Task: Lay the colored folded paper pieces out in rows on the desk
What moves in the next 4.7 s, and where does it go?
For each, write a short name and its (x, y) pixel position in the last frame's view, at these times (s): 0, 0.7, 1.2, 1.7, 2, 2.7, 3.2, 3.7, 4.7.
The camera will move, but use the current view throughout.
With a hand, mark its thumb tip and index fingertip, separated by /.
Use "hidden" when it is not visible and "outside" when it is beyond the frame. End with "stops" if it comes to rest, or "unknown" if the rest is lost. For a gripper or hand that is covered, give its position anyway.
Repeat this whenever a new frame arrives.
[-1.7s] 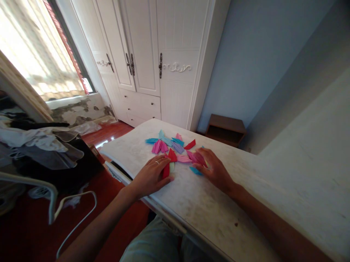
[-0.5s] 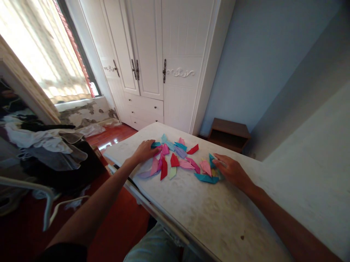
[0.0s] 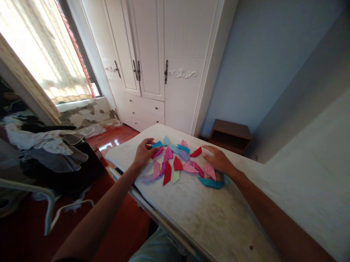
red paper boat: (196, 153) (202, 156) (234, 160) (235, 161) (238, 158) (231, 163) (236, 165) (232, 172) (213, 166)
blue paper boat: (157, 145) (155, 144) (167, 139) (222, 159) (223, 162) (225, 167) (225, 167) (218, 164) (207, 158)
yellow paper boat: (219, 176) (219, 176) (219, 176) (219, 176) (219, 176) (219, 176) (219, 176) (214, 174) (203, 170)
left hand: (160, 147)/(154, 140) (158, 147)/(152, 138) (169, 141)/(164, 136) (226, 160)/(223, 154) (223, 166)/(222, 163) (217, 163)/(209, 163) (218, 160)/(215, 154) (223, 168)/(215, 165) (166, 176)/(164, 155)
right hand: (204, 154)/(202, 146) (211, 159)/(205, 155) (242, 157)/(237, 158) (240, 159)/(234, 158) (245, 157)/(241, 155) (239, 161)/(234, 160) (242, 164)/(238, 165) (235, 169)/(233, 169) (212, 175)/(211, 167)

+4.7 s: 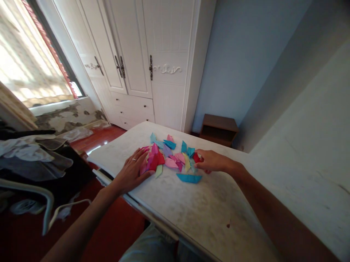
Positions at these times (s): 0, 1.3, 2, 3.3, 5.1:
red paper boat: (196, 158) (180, 156) (194, 161) stops
blue paper boat: (189, 178) (189, 178) (188, 178) (168, 161) (160, 161)
blue paper boat: (190, 151) (177, 143) stops
red paper boat: (154, 163) (131, 159) stops
red paper boat: (160, 158) (149, 151) (149, 151) (149, 151) hidden
magenta paper boat: (144, 150) (126, 146) (123, 146) stops
left hand: (151, 172)/(149, 152) (136, 155)/(137, 150) (136, 155)/(138, 151) (136, 155)/(138, 152) (153, 169)/(153, 153)
right hand: (196, 167)/(195, 160) (177, 163)/(178, 160) (189, 187)/(193, 178) (182, 161)/(183, 154) (161, 156)/(157, 155)

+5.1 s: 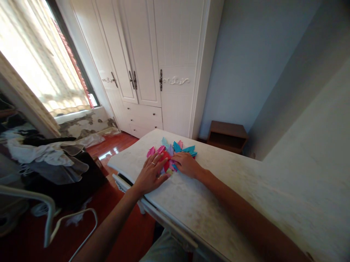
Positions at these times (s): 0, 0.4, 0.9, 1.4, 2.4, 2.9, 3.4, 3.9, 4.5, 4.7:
blue paper boat: (175, 167) (191, 175) (196, 181) stops
magenta paper boat: hidden (174, 164) hidden hidden (183, 160) stops
pink paper boat: (168, 163) (168, 163) (169, 163) (178, 164) (194, 164) stops
left hand: (168, 174)/(167, 159) (165, 169)/(163, 159) (165, 175)/(169, 167) (161, 170)/(164, 163) (157, 165)/(156, 159) (153, 163)/(152, 154) (142, 155)/(142, 155) (159, 163)/(156, 153) (184, 172)/(185, 167) (218, 197)/(220, 194)
right hand: (175, 163)/(171, 161) (186, 165)/(183, 162) (172, 168)/(168, 163) unknown

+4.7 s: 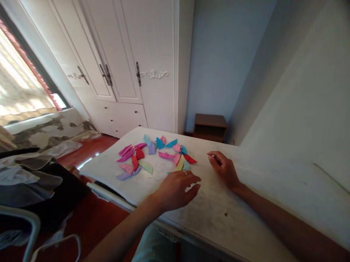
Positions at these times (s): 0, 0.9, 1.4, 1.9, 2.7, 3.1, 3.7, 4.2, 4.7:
left hand: (198, 186)/(201, 183) (232, 191)/(238, 193) (222, 185)/(231, 186) (228, 176)/(231, 176) (233, 182)/(229, 179) (231, 181)/(229, 181) (231, 187)/(226, 186) (232, 185)/(229, 186) (231, 174)/(229, 182)
right hand: (210, 156)/(208, 155) (247, 158)/(244, 163) (245, 159)/(243, 164) (241, 164)/(238, 167) (232, 180)/(228, 178) (232, 180)/(228, 179) (233, 182)/(229, 180) (234, 172)/(233, 174) (232, 170)/(231, 176)

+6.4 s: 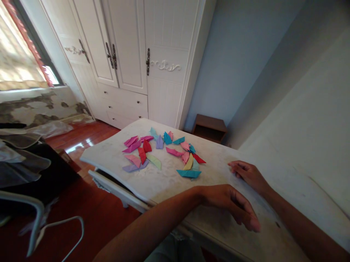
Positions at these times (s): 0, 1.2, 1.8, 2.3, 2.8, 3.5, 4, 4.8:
red paper boat: (199, 159) (251, 169) (297, 174) (293, 172) (296, 171) (300, 173) stops
blue paper boat: (189, 173) (189, 173) (189, 173) (189, 173) (189, 173) (189, 173) (189, 173) (213, 174)
left hand: (255, 228)/(254, 226) (247, 200)/(244, 202) (243, 202)/(240, 207) (239, 207)/(241, 215) (238, 208)/(240, 215) (238, 205)/(240, 210) (186, 181)/(180, 165) (204, 170)/(198, 169)
right hand: (230, 164)/(228, 166) (271, 172)/(267, 170) (314, 175)/(310, 177) (300, 179)/(295, 173) (288, 170)/(296, 167) (244, 172)/(239, 175) (243, 175)/(236, 173) (241, 174)/(234, 172)

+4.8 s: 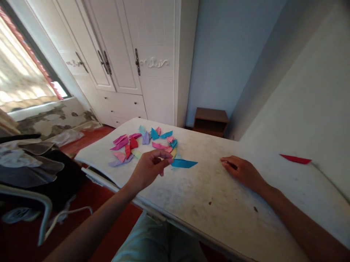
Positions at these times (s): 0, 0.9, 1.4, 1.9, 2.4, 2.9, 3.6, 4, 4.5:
blue paper boat: (184, 164) (264, 150) stops
left hand: (173, 160)/(171, 160) (259, 144)/(257, 145) (257, 150)/(258, 147) (258, 151)/(255, 145) (261, 151)/(260, 147) (257, 148)/(255, 141) (185, 187)/(189, 186) (179, 181)/(184, 180) (177, 179)/(182, 178)
right hand: (224, 163)/(220, 161) (224, 164)/(221, 166) (224, 165)/(221, 165) (225, 165)/(223, 167) (224, 164)/(221, 165) (225, 163)/(219, 160) (224, 163)/(222, 162) (204, 155)/(204, 146) (170, 142)/(170, 142)

